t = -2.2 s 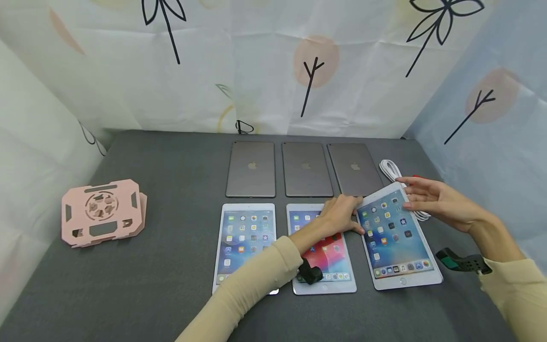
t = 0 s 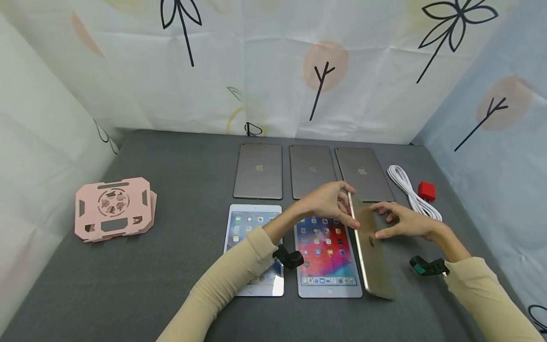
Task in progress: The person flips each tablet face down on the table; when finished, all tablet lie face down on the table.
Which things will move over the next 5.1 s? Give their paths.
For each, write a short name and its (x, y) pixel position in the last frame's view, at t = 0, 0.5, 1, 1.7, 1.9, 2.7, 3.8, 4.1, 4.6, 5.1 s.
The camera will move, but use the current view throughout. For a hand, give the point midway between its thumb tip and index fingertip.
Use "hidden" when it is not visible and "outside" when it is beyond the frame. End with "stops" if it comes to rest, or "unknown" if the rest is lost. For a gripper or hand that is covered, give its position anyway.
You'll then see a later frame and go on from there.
gold tablet with white front: (370, 244) (381, 247) (392, 247) stops
left hand: (356, 209) (358, 217) (365, 221) (363, 223) (363, 225) (335, 213) (302, 223) (302, 222) (302, 222) (308, 222)
right hand: (372, 221) (390, 220) (400, 220) (399, 222) (398, 222) (356, 210) (340, 221) (341, 220) (344, 212) (348, 206)

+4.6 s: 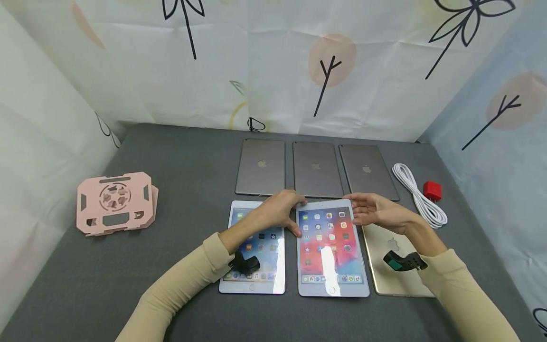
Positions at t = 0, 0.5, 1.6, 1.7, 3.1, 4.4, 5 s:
gold tablet with white front: (330, 247) (332, 247) (367, 244) (367, 244) (356, 241) (329, 245) (329, 245)
left hand: (304, 220) (310, 220) (349, 221) (351, 221) (355, 199) (307, 210) (304, 217)
right hand: (347, 211) (351, 205) (370, 194) (370, 194) (352, 211) (343, 218) (340, 215)

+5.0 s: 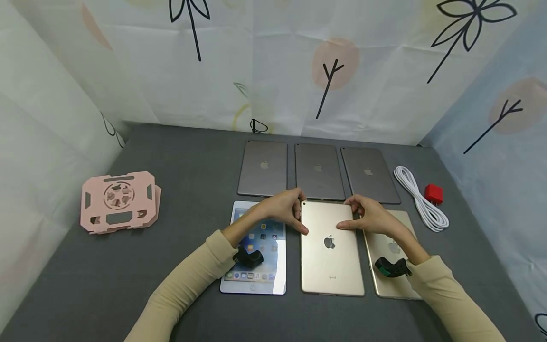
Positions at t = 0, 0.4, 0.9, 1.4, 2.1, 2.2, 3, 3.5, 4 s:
left hand: (306, 218) (305, 219) (306, 218) (305, 219) (272, 212) (264, 212) (239, 218) stops
right hand: (341, 217) (340, 218) (339, 218) (335, 217) (296, 212) (290, 212) (282, 216) stops

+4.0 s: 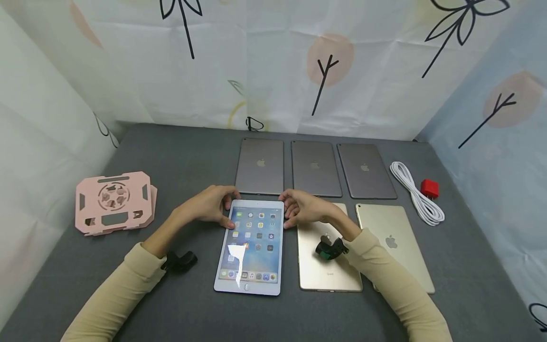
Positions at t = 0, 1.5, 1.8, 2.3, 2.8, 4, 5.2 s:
gold tablet with white front: (252, 244) (283, 239) (286, 237) (285, 235) (276, 234) (257, 240) (255, 241)
left hand: (235, 215) (272, 214) (279, 213) (280, 206) (282, 188) (243, 203) (239, 212)
right hand: (280, 215) (298, 197) (297, 194) (290, 191) (281, 196) (278, 215) (275, 211)

